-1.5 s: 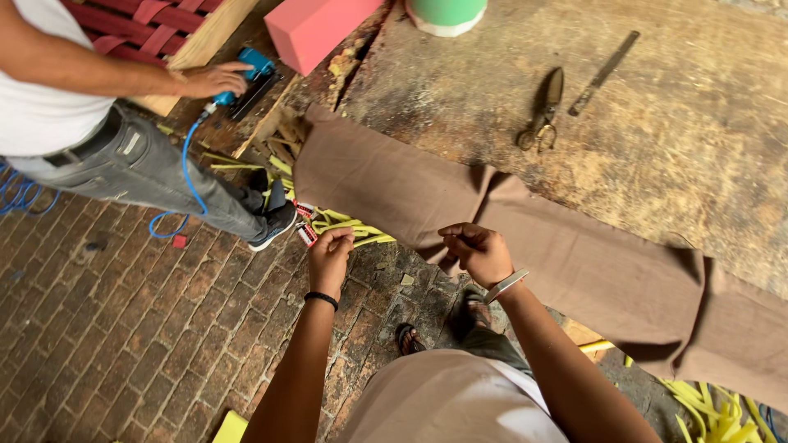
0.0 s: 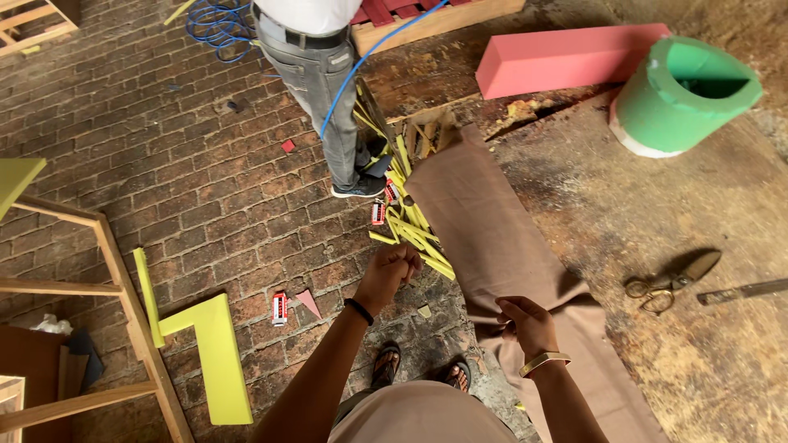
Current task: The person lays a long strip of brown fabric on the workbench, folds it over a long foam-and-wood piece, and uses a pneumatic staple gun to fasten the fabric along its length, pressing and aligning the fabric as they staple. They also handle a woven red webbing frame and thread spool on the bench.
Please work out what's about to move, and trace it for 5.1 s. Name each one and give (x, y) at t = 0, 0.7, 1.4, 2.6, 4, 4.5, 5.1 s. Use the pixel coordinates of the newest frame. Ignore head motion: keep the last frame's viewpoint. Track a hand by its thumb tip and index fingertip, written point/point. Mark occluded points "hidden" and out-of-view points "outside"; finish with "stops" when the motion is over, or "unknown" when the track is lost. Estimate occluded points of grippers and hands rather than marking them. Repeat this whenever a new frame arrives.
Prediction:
left hand: (403, 267)/(404, 270) (279, 289)/(288, 274) (281, 271)/(265, 230) (380, 359)/(374, 326) outside outside outside
right hand: (505, 303)/(497, 301) (368, 273)/(366, 274) (404, 305)/(422, 279) (550, 401)/(555, 374) outside outside outside

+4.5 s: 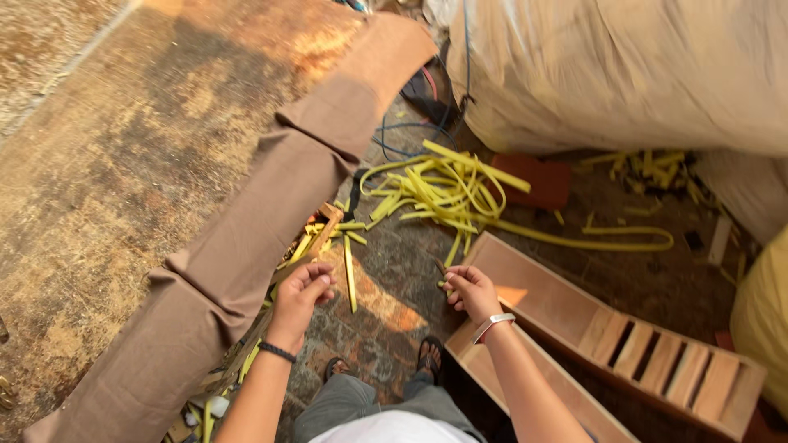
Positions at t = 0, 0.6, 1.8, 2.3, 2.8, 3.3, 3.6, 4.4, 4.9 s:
blue pneumatic staple gun: hidden (347, 1) (347, 1) (343, 9) outside (520, 46) (491, 72) (253, 221) (252, 278)
left hand: (324, 279)/(331, 271) (317, 164)/(323, 160) (330, 23)/(325, 25) (323, 22)/(322, 22) (332, 16)/(329, 15) (319, 110)/(317, 101) (270, 173)/(262, 162) (160, 361)/(137, 354) (174, 372)/(146, 362)
right hand: (451, 275)/(449, 273) (433, 192)/(432, 191) (374, 40)/(385, 37) (351, 36)/(360, 34) outside (514, 91)/(524, 79) (483, 124)/(485, 114) (292, 247)/(292, 243) (280, 293)/(284, 289)

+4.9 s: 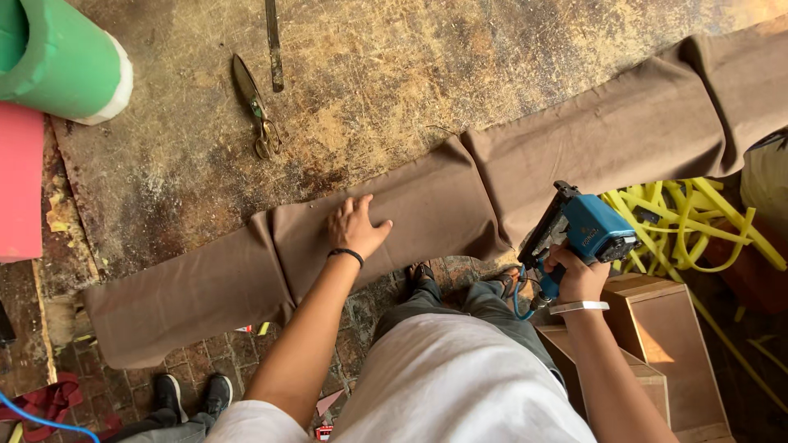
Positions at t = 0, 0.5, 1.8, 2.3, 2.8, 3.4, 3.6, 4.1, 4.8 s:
long board covered in brown fabric: (480, 191) (477, 188) (477, 161) (476, 174) (500, 178) (511, 186) (514, 188) (503, 197) (503, 202)
blue pneumatic staple gun: (579, 234) (582, 204) (568, 146) (580, 124) stops
left hand: (389, 225)/(367, 196) (376, 257)/(384, 219) (386, 249)/(394, 188) (432, 211)/(445, 156) (487, 169)/(490, 158) (505, 165)/(497, 160) (503, 161)/(504, 137) (457, 197)/(486, 136) (490, 183)/(484, 131)
right hand: (555, 248)/(562, 248) (560, 217)/(565, 225) (554, 168)/(567, 152) (501, 149)/(514, 134) (509, 159)/(524, 156) (522, 161)/(510, 176) (499, 179)/(502, 199) (503, 193)/(506, 211) (495, 202)/(491, 213)

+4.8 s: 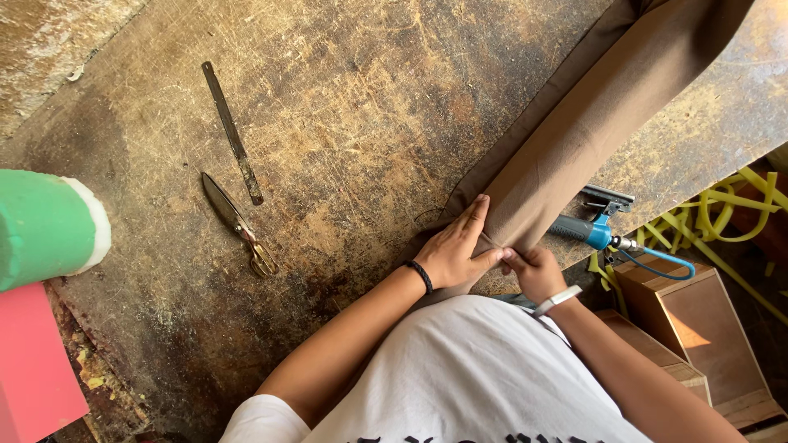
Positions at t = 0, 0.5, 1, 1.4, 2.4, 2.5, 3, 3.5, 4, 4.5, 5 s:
long board covered in brown fabric: (511, 221) (479, 188) (467, 184) (463, 178) (463, 173) (466, 174) (458, 175) (408, 219) (469, 134) (490, 154) (471, 253)
blue pneumatic staple gun: (593, 221) (593, 221) (553, 205) (509, 242) (497, 233) (514, 234) (623, 185) (581, 223) stops
left hand: (498, 255)/(481, 195) (466, 213)/(446, 167) (451, 196)/(435, 157) (447, 192)/(431, 154) (449, 189)/(431, 150) (451, 189)/(434, 152) (458, 201)/(436, 169) (386, 266)/(378, 246) (457, 153)/(453, 139) (372, 282)/(388, 251) (403, 301)/(421, 273)
right hand: (505, 253)/(502, 263) (462, 208)/(459, 215) (539, 222)/(554, 179) (490, 249)/(500, 237) (488, 242)/(504, 233) (506, 239)/(514, 217) (539, 166)/(530, 145) (465, 157)/(451, 156) (519, 138)/(533, 103) (449, 267)/(445, 232) (444, 314)/(448, 283)

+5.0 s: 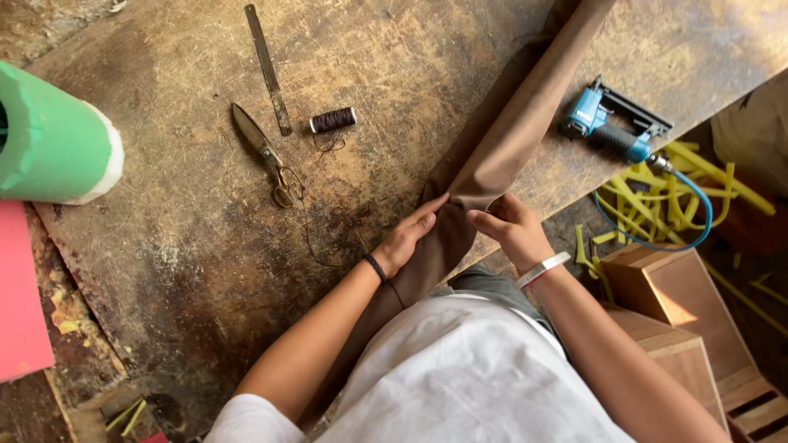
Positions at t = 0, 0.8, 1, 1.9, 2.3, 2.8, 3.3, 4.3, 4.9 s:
long board covered in brown fabric: (499, 160) (498, 162) (496, 165) (487, 181) (482, 182) (497, 171) (488, 174) (472, 135) (470, 138)
blue pneumatic staple gun: (613, 123) (613, 123) (613, 123) (613, 123) (613, 123) (613, 123) (613, 123) (600, 111) (475, 219)
left hand: (433, 214)/(446, 197) (458, 217)/(459, 202) (460, 214)/(459, 207) (462, 211)/(453, 211) (458, 222)/(452, 217) (437, 261)/(432, 194) (444, 239)/(431, 186) (420, 200)/(401, 165) (419, 197)/(402, 162)
right hand: (476, 214)/(476, 195) (483, 211)/(482, 203) (481, 210)/(487, 212) (492, 222)/(475, 229) (474, 230)/(473, 231) (459, 226)/(474, 255) (453, 225)/(455, 236) (565, 152)/(587, 112) (460, 252)/(464, 237)

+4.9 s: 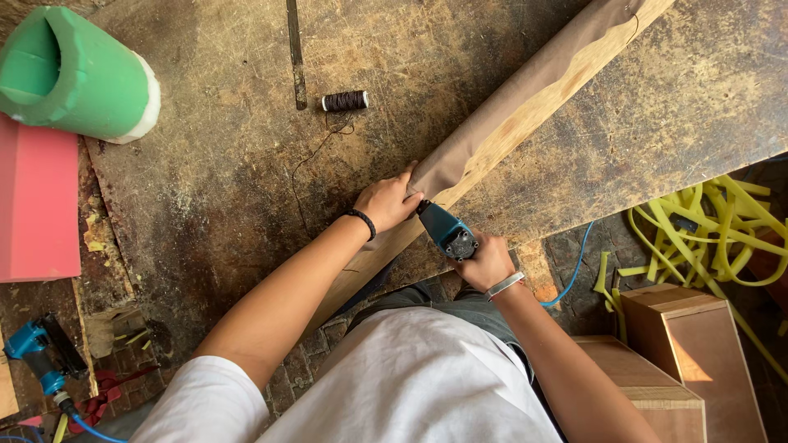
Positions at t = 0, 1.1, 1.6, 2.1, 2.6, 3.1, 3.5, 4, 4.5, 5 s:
long board covered in brown fabric: (492, 141) (494, 139) (503, 103) (384, 159) stops
blue pneumatic staple gun: (448, 231) (466, 223) (657, 111) (581, 122) stops
strand of dark thread: (295, 172) (295, 172) (295, 172) (295, 172) (306, 171) (290, 171) (363, 203) (368, 173) (358, 202) (367, 198)
left hand: (420, 195)/(411, 157) (417, 196)/(408, 159) (404, 231)/(413, 190) (381, 233)/(370, 213) (318, 203)/(306, 209) (302, 200)/(281, 201) (361, 215)/(365, 218) (415, 263)/(425, 261) (366, 223)/(369, 225) (382, 238)/(387, 233)
right hand: (450, 259)/(459, 245) (467, 252)/(477, 235) (636, 140)/(657, 96) (430, 151)/(423, 146) (328, 192)/(314, 188) (347, 168)/(335, 170) (353, 177)/(345, 184) (339, 133)/(340, 130) (352, 178)/(348, 181) (339, 162)/(341, 163)

